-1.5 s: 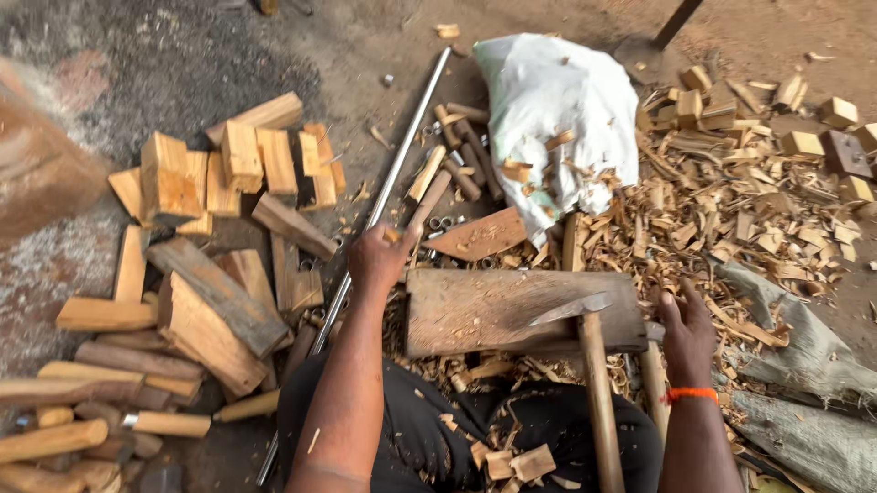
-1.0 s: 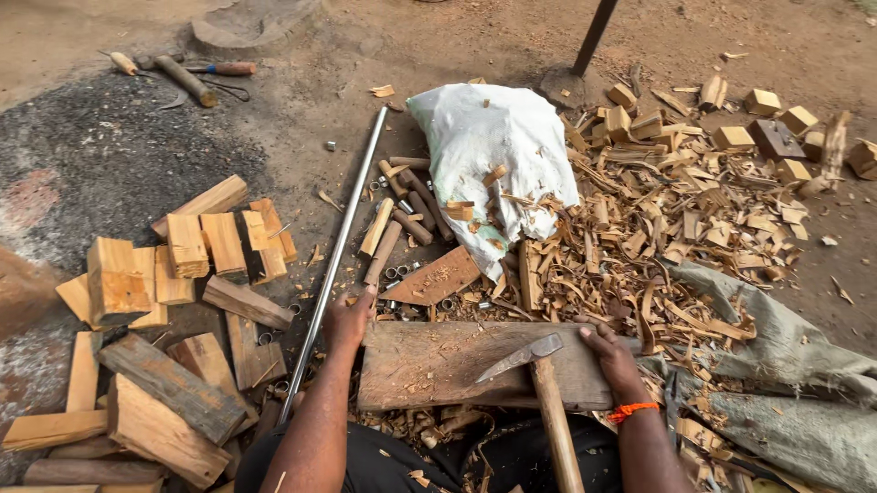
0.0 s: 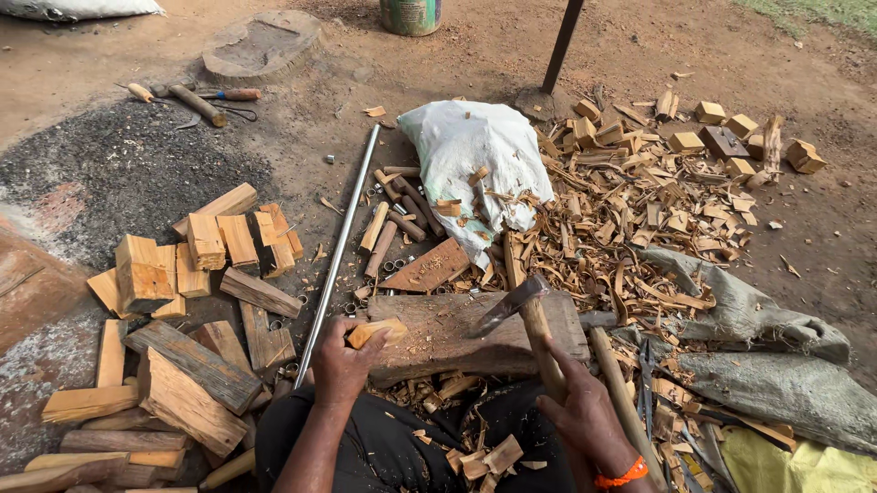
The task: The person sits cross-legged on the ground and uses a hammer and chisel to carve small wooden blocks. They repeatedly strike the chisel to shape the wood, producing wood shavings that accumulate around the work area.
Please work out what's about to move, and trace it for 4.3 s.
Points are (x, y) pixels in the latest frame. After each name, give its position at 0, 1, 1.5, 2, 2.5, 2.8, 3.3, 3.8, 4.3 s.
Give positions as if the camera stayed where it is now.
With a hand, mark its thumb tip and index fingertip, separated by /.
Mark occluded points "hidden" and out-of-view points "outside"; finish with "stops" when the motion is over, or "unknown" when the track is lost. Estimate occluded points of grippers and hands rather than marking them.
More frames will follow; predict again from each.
adze hammer with wooden handle: (540, 336) (534, 334) (577, 367) (577, 367) (549, 343) (555, 345) (555, 345) (555, 334) (556, 335)
small light wooden block: (375, 333) (462, 311) (515, 312) (519, 316) (456, 412) (540, 409) (615, 383) (575, 391) (574, 392)
left hand: (383, 334)/(359, 327) (478, 313)/(479, 287) (537, 318)/(526, 282) (540, 322)/(529, 283) (477, 421)/(457, 395) (542, 412)/(532, 402) (474, 415)/(504, 377) (471, 399)/(491, 372) (461, 402)/(490, 373)
right hand: (541, 402)/(550, 335) (528, 387)/(543, 328) (560, 475)/(626, 470) outside (544, 402)/(572, 349) (530, 424)/(554, 365) (591, 399)/(621, 371) (576, 415)/(599, 369) (572, 416)/(596, 369)

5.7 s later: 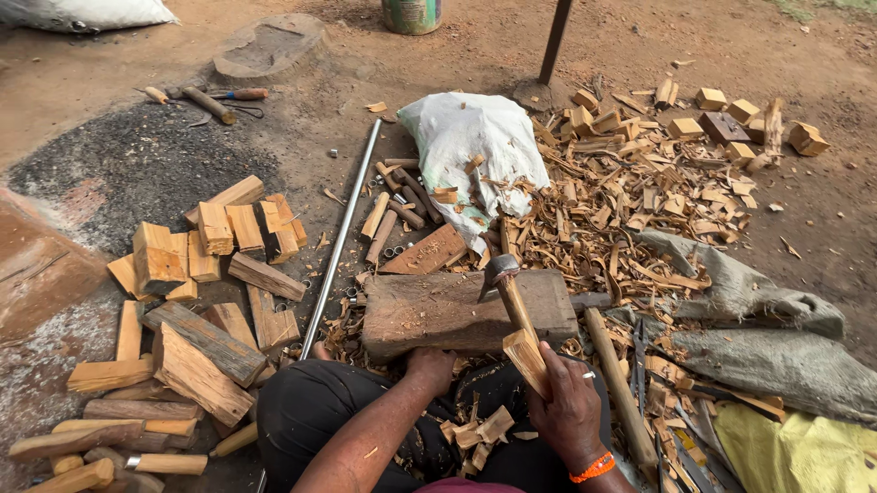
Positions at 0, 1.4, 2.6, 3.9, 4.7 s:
left hand: (441, 378)/(449, 357) (421, 377)/(440, 358) (459, 200)/(495, 168) (428, 380)/(424, 360) (425, 376)/(426, 367)

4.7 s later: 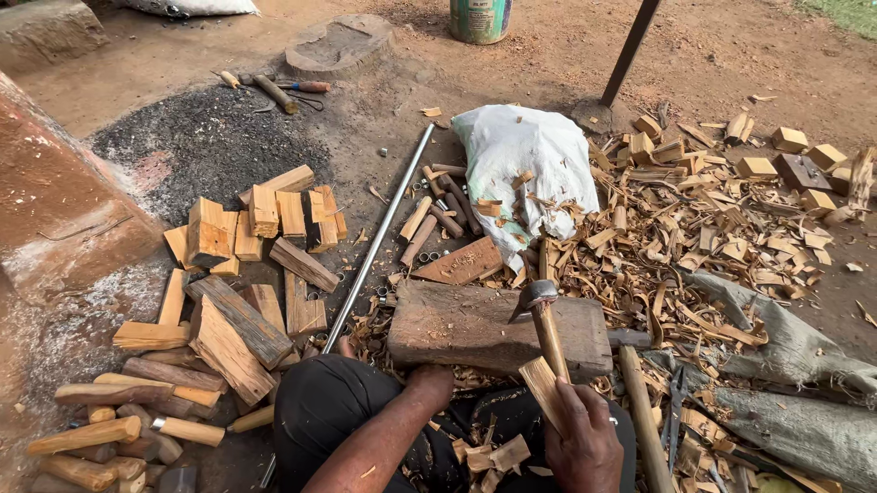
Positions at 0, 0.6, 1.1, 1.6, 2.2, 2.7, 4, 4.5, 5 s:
adze hammer with wooden handle: (551, 342) (550, 341) (550, 337) (553, 337) (553, 337) (556, 336) (559, 339) (566, 340) (577, 356)
small light wooden block: (544, 392) (544, 389) (544, 386) (547, 388) (550, 388) (552, 388) (555, 389) (561, 391) (567, 401)
left hand: (438, 396)/(440, 388) (436, 384)/(446, 381) (548, 226)/(563, 142) (488, 388)/(503, 382) (486, 391)/(510, 387) (426, 398)/(421, 392) (419, 380)/(427, 380) (454, 374)/(461, 372) (552, 341)/(577, 299)
right hand: (552, 416)/(561, 379) (551, 416)/(561, 378) (549, 415)/(560, 373) (555, 416)/(565, 375) (555, 415)/(566, 375) (559, 416)/(570, 377) (559, 419)/(574, 377) (565, 418)/(580, 376) (573, 428)/(588, 389)

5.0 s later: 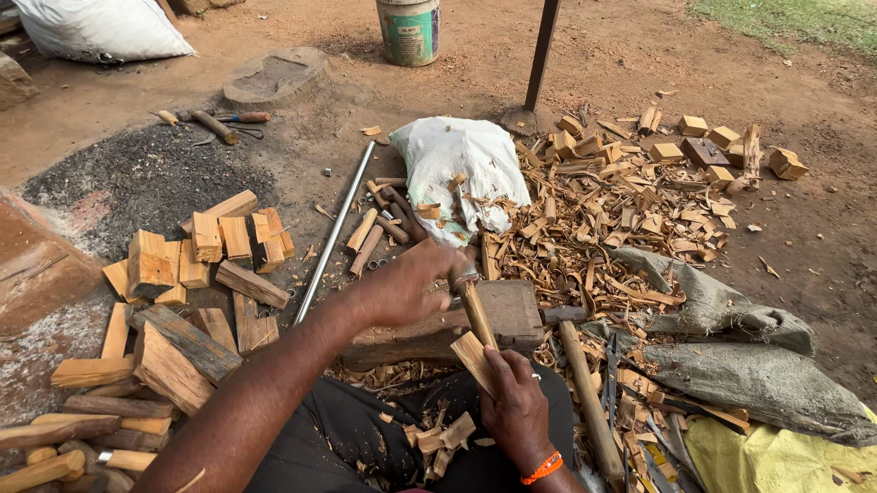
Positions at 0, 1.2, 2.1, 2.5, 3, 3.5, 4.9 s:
adze hammer with wooden handle: (481, 322) (472, 323) (469, 312) (470, 312) (473, 308) (470, 309) (458, 305)
small light wooden block: (476, 363) (469, 363) (470, 355) (471, 354) (475, 352) (473, 349) (339, 314)
handful of large wood chips: (443, 437) (461, 454) (458, 426) (459, 423) (561, 41) hidden hidden
left hand: (445, 305)/(463, 267) (458, 486)/(472, 429) (433, 463)/(451, 445) (435, 452)/(447, 449) (498, 127)/(514, 13) (431, 318)/(425, 319) (318, 291)/(331, 295)
right hand: (484, 386)/(490, 348) (485, 391)/(484, 349) (478, 381)/(481, 340) (480, 381)/(481, 338) (483, 377)/(485, 335) (479, 370)/(484, 331) (446, 390)/(472, 389)

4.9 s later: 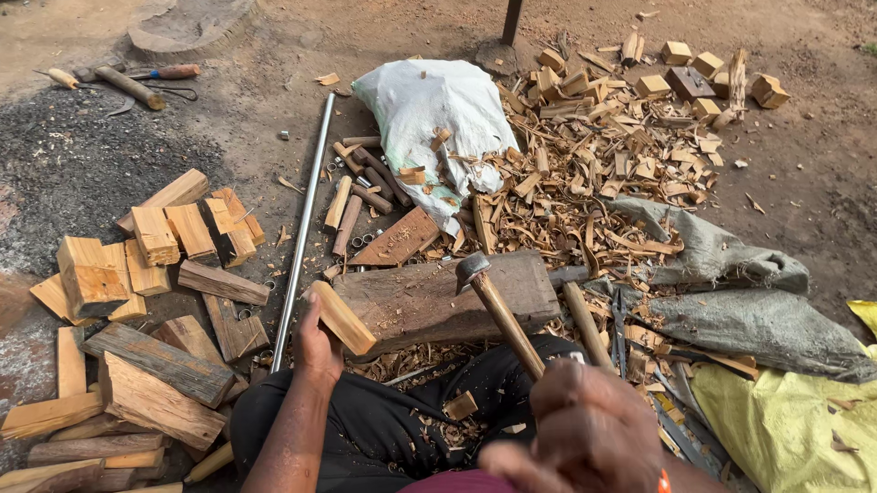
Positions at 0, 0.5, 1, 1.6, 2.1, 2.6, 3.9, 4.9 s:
adze hammer with wooden handle: (503, 320) (503, 320) (500, 310) (501, 311) (501, 311) (498, 310) (487, 330) (480, 322)
small light wooden block: (341, 318) (373, 334) (449, 397) (453, 373) (422, 323) (384, 272) (423, 279) (375, 270)
left hand: (314, 297)/(326, 295) (368, 303)/(366, 300) (462, 374)/(460, 354) (459, 345)/(449, 345) (415, 297)/(425, 289) (392, 265)/(379, 255) (456, 282)/(440, 270) (372, 245)/(372, 243)
right hand: (516, 430)/(545, 424) (523, 403)/(543, 402) (507, 357)/(519, 303) (507, 357)/(519, 307) (507, 360)/(517, 307) (503, 358)/(515, 309) (524, 441)/(558, 436) (489, 374)/(499, 314)

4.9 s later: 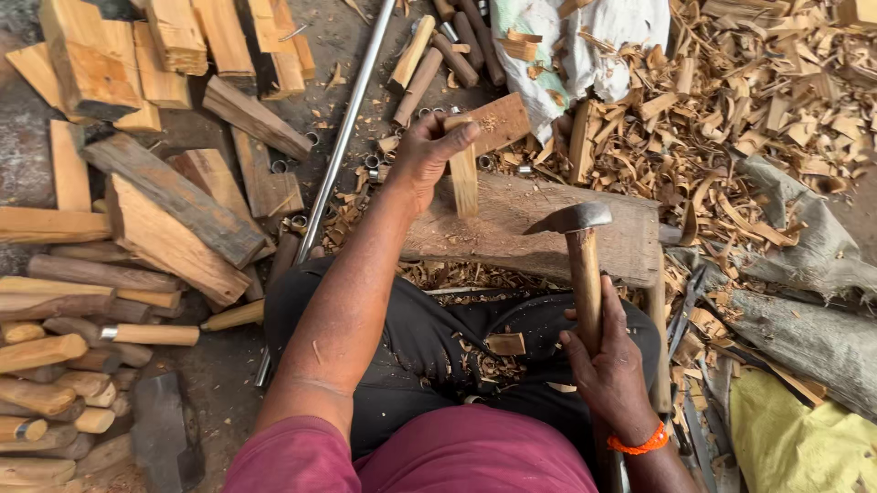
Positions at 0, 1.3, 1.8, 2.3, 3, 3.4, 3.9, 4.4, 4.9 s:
adze hammer with wooden handle: (585, 281) (587, 277) (588, 277) (586, 276) (582, 286) (570, 261) (583, 264) (580, 242) (545, 215)
small light wooden block: (463, 167) (442, 157) (440, 169) (453, 175) (458, 192) (459, 185) (470, 189) stops
left hand: (475, 134)/(465, 126) (457, 125)/(443, 108) (464, 123)/(444, 116) (443, 121)/(466, 129) (451, 146)/(469, 167) (452, 136)/(464, 145) (466, 141)/(484, 174) (468, 138)/(488, 154) (471, 146)/(482, 161)
right hand: (568, 338)/(610, 279) (565, 335)/(610, 274) (564, 335)/(610, 275) (564, 333)/(607, 273) (559, 340)/(600, 273) (553, 323)/(588, 268) (567, 313)/(614, 255) (560, 295)/(587, 206) (531, 260)/(548, 167)

